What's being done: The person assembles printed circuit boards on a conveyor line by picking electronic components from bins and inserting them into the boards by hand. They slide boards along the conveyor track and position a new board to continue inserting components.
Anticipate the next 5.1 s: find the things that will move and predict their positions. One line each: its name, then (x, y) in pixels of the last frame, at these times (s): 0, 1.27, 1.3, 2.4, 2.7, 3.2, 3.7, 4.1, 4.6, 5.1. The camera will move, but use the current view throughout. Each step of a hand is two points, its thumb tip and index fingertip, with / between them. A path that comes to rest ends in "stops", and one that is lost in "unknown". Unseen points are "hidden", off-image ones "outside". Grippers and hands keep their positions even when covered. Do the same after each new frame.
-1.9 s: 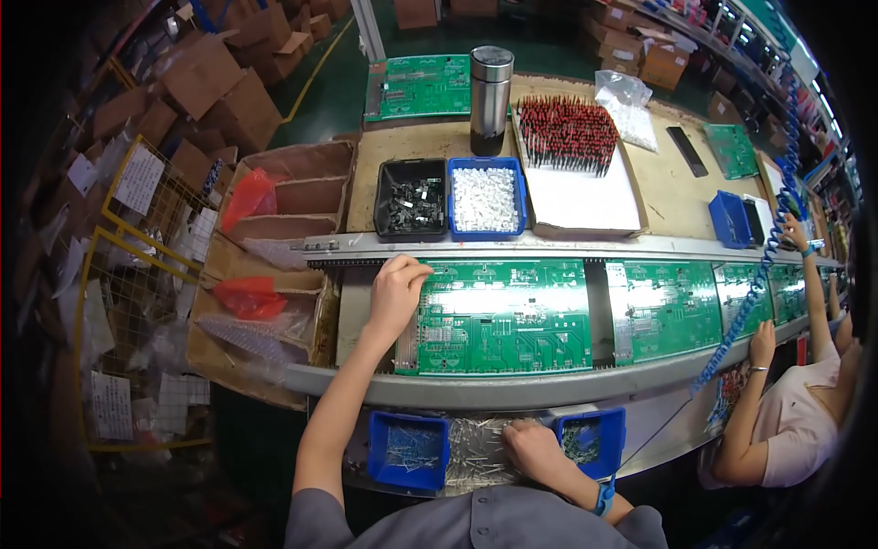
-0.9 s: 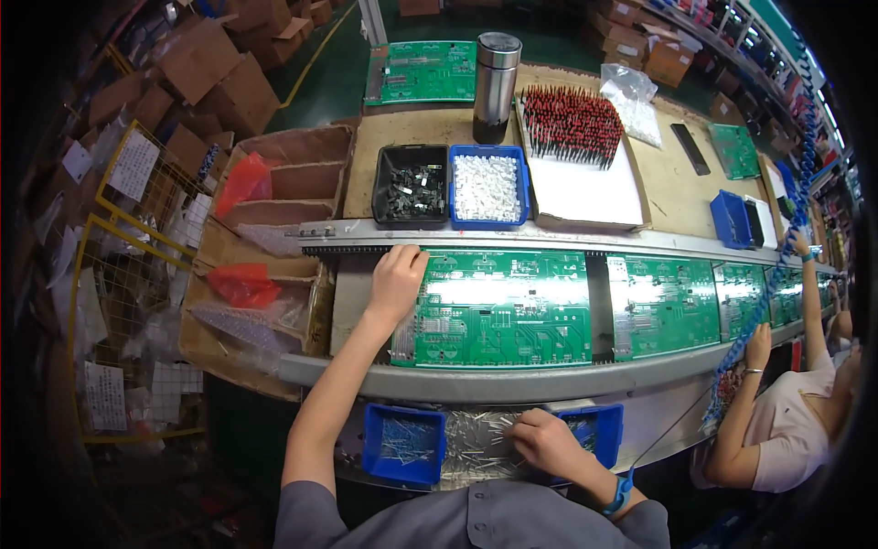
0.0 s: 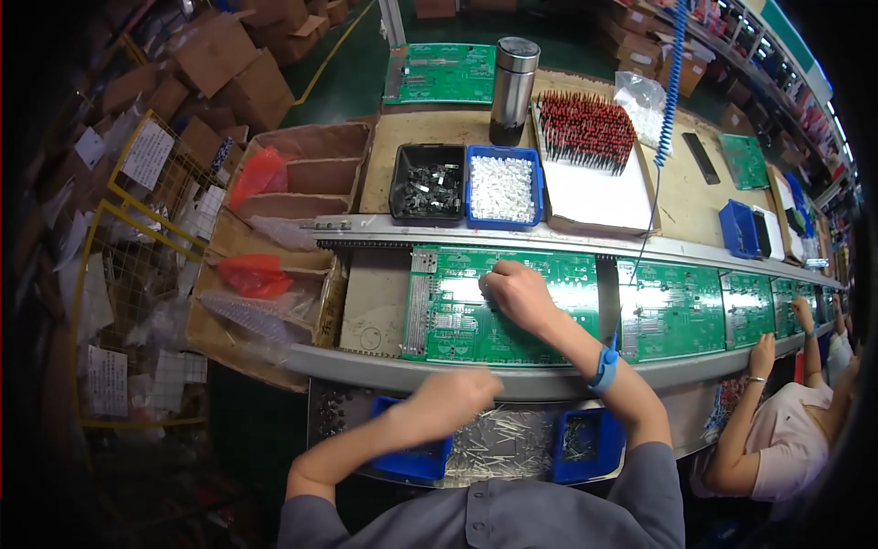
silver jumper wire: hidden (461, 368) (459, 352) (444, 283) (439, 284) hidden hidden hidden hidden hidden
silver jumper wire: hidden hidden hidden (507, 438) (507, 378) (475, 284) (496, 275) (498, 283) (497, 288) hidden
silver jumper wire: hidden hidden hidden hidden hidden hidden hidden hidden (502, 442) (451, 294)
left hand: (481, 401)/(487, 392) (450, 375)/(463, 369) (440, 354)/(455, 349) (437, 289)/(442, 282) (427, 305)/(438, 283) (491, 456)/(495, 450) (486, 456)/(486, 453) (492, 456)/(489, 454) (483, 452)/(503, 445) (438, 298)/(443, 292)
right hand: (496, 289)/(487, 285) (514, 433)/(510, 423) (514, 441)/(510, 431) (518, 454)/(513, 446) (521, 389)/(511, 378) (489, 291)/(479, 286) (510, 286)/(499, 277) (512, 292)/(503, 286) (514, 300)/(500, 291) (499, 439)/(492, 432)

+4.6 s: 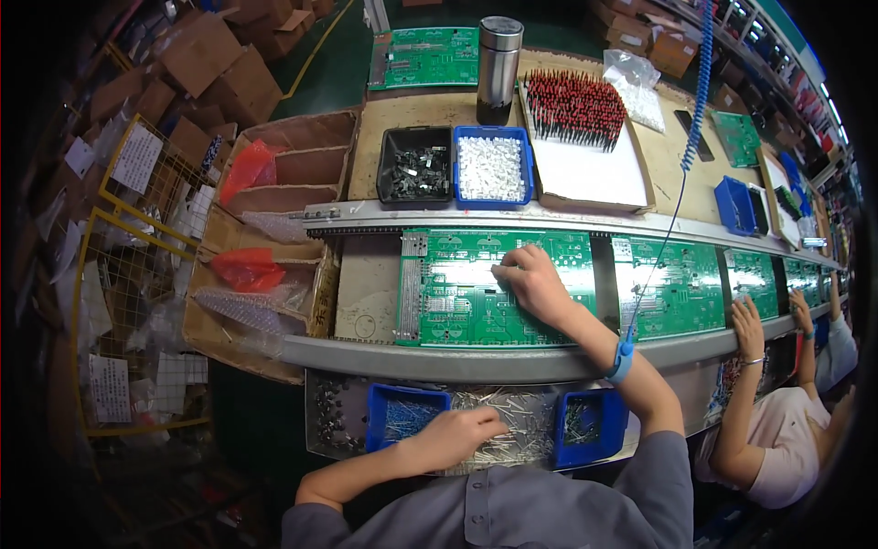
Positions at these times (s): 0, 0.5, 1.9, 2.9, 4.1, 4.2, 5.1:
silver jumper wire: (503, 427) (446, 277) hidden hidden hidden hidden hidden
silver jumper wire: hidden hidden (492, 436) (493, 316) (478, 273) (480, 276) hidden
left hand: (485, 437)/(504, 429) (434, 282)/(439, 276) (440, 319)/(447, 296) (487, 441)/(485, 436) (487, 441)/(487, 437) (482, 438)/(481, 433) (435, 267)/(433, 265)
right hand: (511, 282)/(497, 273) (500, 423)/(494, 416) (502, 447)/(499, 442) (508, 325)/(499, 317) (493, 288)/(478, 270) (501, 292)/(482, 273) (514, 436)/(512, 432)

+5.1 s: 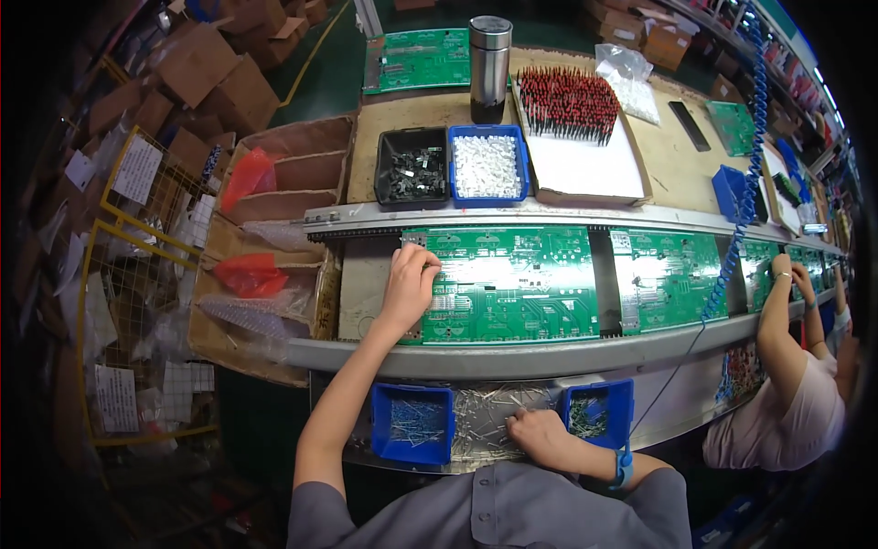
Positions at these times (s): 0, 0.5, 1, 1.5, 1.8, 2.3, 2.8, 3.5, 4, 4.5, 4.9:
silver jumper wire: hidden hidden hidden (505, 420) (502, 377) (445, 293) (439, 296) (448, 299) hidden hidden hidden
silver jumper wire: hidden hidden hidden hidden hidden hidden hidden (512, 433) (409, 333) (442, 303) (437, 304)
left hand: (434, 267)/(432, 264) (434, 268)/(433, 265) (434, 269)/(434, 266) (432, 289)/(438, 270) (435, 298)/(447, 269) (481, 432)/(486, 423) (497, 437)/(494, 434) (498, 446)/(503, 439) (401, 334)/(408, 331) (434, 307)/(437, 303) (428, 311)/(435, 305)
right hand: (519, 432)/(518, 428) (519, 440)/(517, 435) (512, 436)/(508, 429) (519, 433)/(512, 427) (511, 387)/(506, 380) (458, 300)/(452, 297) (450, 302)/(445, 299) (465, 312)/(451, 295) (420, 438)/(421, 433) (416, 437)/(423, 435) (408, 437)/(412, 431)

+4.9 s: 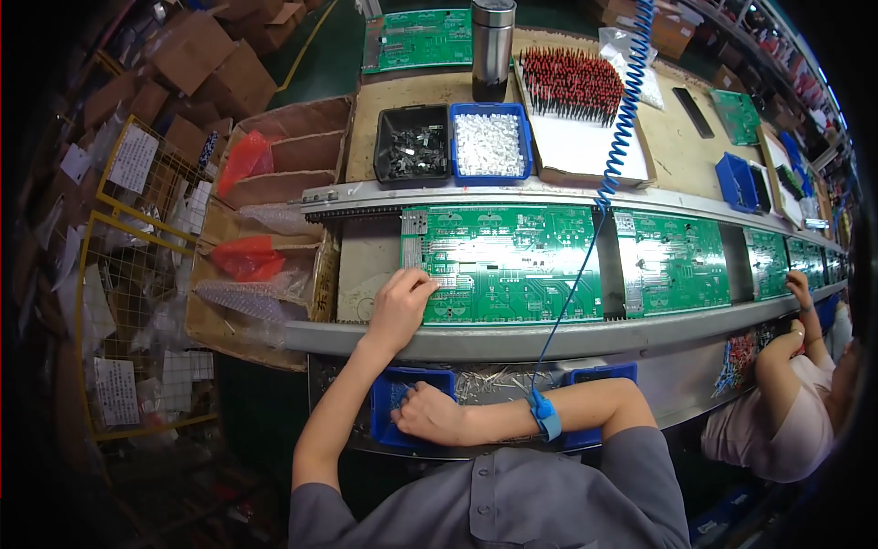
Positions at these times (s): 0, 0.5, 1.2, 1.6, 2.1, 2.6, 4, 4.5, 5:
small blue resistor: hidden hidden (398, 391) (399, 396) (406, 407) (405, 415) (520, 222) stops
small blue resistor: hidden hidden hidden hidden hidden hidden (418, 412) (407, 402) (402, 398)
left hand: (429, 292)/(435, 285) (400, 324)/(410, 306) (351, 394)/(358, 386) (366, 405)/(372, 395) (404, 415)/(404, 403) (402, 420)/(407, 407) (412, 413)/(411, 407) (401, 405)/(400, 397) (395, 404)/(396, 391)
right hand: (408, 422)/(413, 415) (413, 412)/(423, 408) (413, 419)/(419, 414) (418, 418)/(422, 411) (424, 415)/(418, 409) (427, 425)/(417, 414) (526, 224)/(521, 218) (520, 223)/(516, 216) (518, 221)/(516, 216)

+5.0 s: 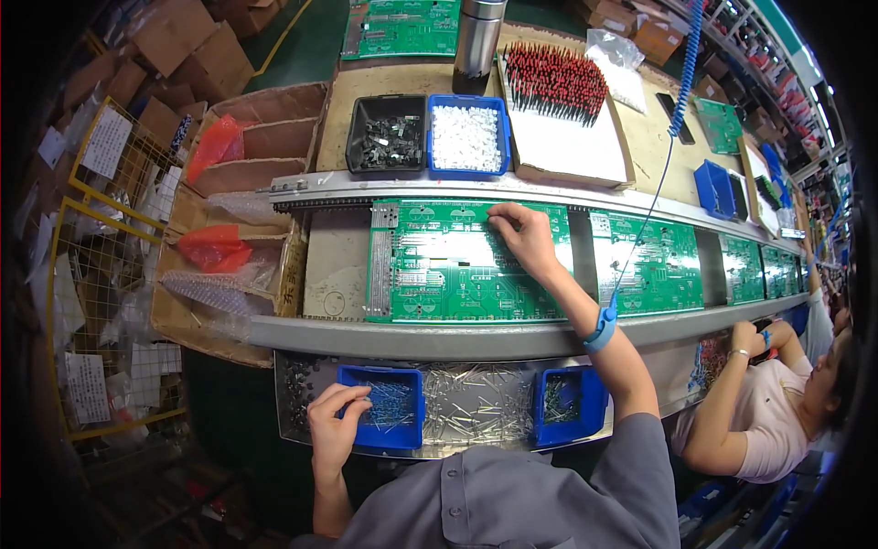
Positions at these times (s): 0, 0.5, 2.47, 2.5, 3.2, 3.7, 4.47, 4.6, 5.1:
small blue resistor: (370, 397) (362, 396) (402, 222) (402, 222) (404, 222) (406, 228) hidden hidden hidden
small blue resistor: hidden hidden hidden hidden hidden (375, 397) (373, 400) (378, 404) (401, 410)
left hand: (363, 402)/(364, 389) (356, 398)/(355, 391) (396, 223)/(398, 221) (396, 223)/(398, 222) (400, 223)/(400, 221) (401, 227)/(401, 222) (372, 414)/(375, 399) (378, 418)/(379, 407) (398, 420)/(396, 415)
right hand: (492, 218)/(490, 211) (492, 224)/(490, 218) (389, 419)/(390, 416) (389, 417)/(392, 414) (388, 425)/(393, 424) (387, 424)/(391, 419) (389, 414)/(392, 406) (396, 417)/(398, 411) (417, 417)/(418, 408)

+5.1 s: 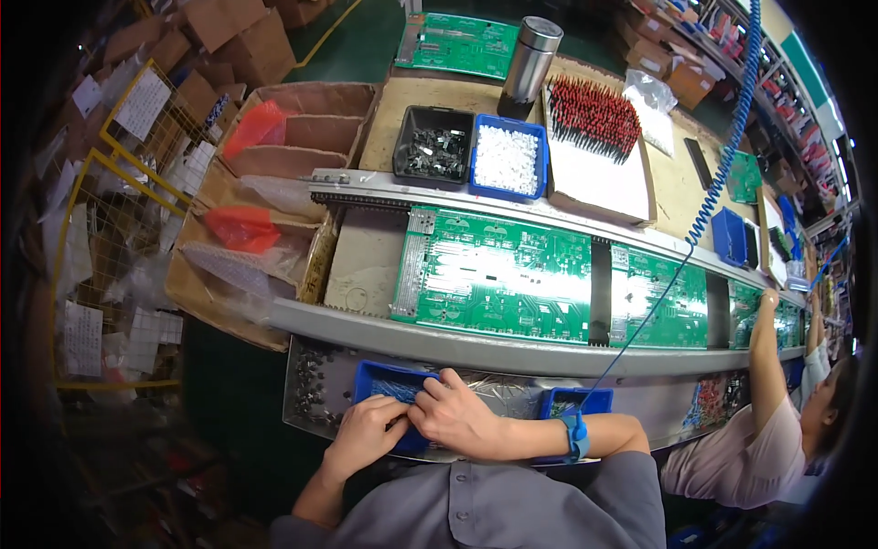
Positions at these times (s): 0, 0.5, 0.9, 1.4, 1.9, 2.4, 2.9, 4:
small blue resistor: (410, 410) (461, 377) (497, 289) (486, 232) (483, 231) (482, 236) (478, 240) hidden
small blue resistor: hidden (414, 404) (411, 403) (406, 397) (401, 393) (401, 395) hidden (459, 240)
left hand: (405, 420)/(403, 415) (406, 410)/(408, 405) (406, 405)/(407, 399) (394, 398)/(401, 392) stops
right hand: (425, 419)/(427, 411) (473, 387)/(472, 378) (504, 289)/(502, 285) (489, 234)/(487, 228) (487, 232)/(485, 226) (486, 238)/(485, 231) (482, 237)/(485, 234) (390, 425)/(396, 421)

